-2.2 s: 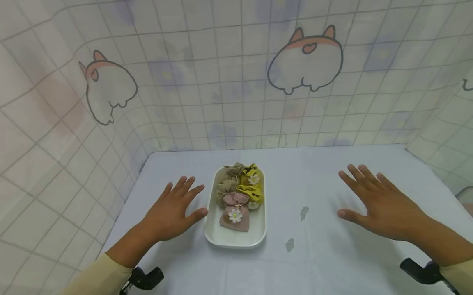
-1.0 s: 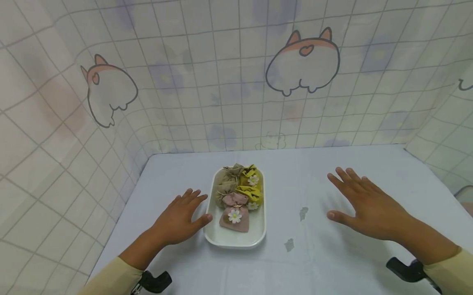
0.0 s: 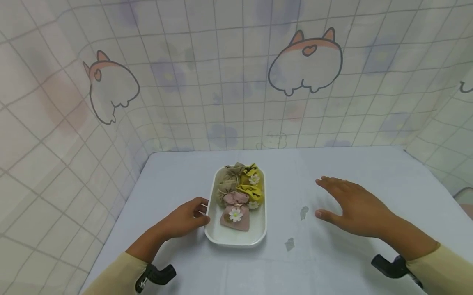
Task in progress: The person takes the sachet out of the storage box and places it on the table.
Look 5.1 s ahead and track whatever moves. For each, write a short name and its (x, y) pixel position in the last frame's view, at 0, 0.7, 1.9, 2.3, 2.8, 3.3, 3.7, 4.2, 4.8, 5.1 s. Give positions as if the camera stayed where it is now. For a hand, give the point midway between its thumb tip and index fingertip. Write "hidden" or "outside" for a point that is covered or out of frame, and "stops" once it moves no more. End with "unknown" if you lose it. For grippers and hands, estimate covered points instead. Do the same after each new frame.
right hand: (312, 195) (294, 195) (269, 195) (265, 194) (260, 195) (256, 197) (255, 194) (253, 191) (255, 183) (255, 178)

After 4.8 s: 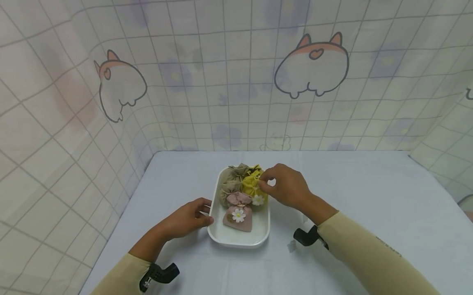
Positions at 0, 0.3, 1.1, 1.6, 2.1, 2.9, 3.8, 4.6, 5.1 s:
yellow sachet with white flower: (255, 190) (256, 188) (268, 181) (285, 180) (300, 179) (320, 180) (333, 180) (340, 192) (340, 192)
right hand: (258, 184) (259, 179) (273, 169) (289, 167) (303, 166) (324, 168) (338, 169) (343, 168) (332, 171)

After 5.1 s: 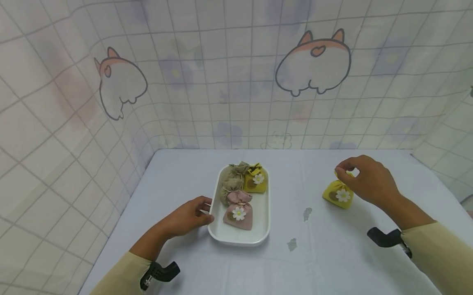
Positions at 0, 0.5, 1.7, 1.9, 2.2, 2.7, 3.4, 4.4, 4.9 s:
right hand: (333, 170) (316, 174) (288, 180) (284, 182) (280, 183) (274, 186) (264, 190) (254, 195) (251, 197)

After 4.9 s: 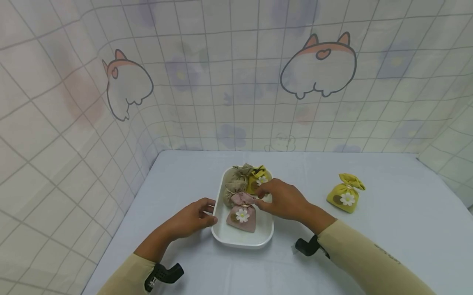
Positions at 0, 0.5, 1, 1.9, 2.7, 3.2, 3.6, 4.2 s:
pink sachet with white flower: (242, 213) (242, 213) (243, 213) (255, 203) (259, 188) (275, 182) (291, 182) (304, 183)
right hand: (254, 199) (251, 200) (252, 200) (260, 190) (266, 177) (278, 169) (293, 167) (306, 168)

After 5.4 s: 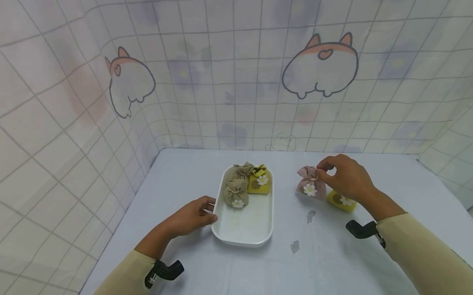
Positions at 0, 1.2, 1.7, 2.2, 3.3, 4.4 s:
right hand: (314, 170) (295, 174) (284, 177) (275, 178) (262, 182) (252, 184)

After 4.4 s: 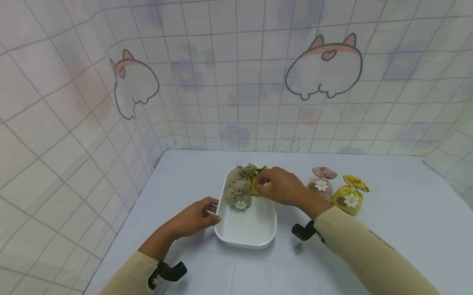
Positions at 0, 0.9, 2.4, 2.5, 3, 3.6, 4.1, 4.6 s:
beige sachet with white flower: (239, 195) (239, 195) (243, 197) (244, 197) (254, 196) (261, 192) (263, 185) (275, 182)
right hand: (255, 185) (250, 184) (248, 184) (249, 184) (255, 183) (263, 178) (267, 172) (277, 169)

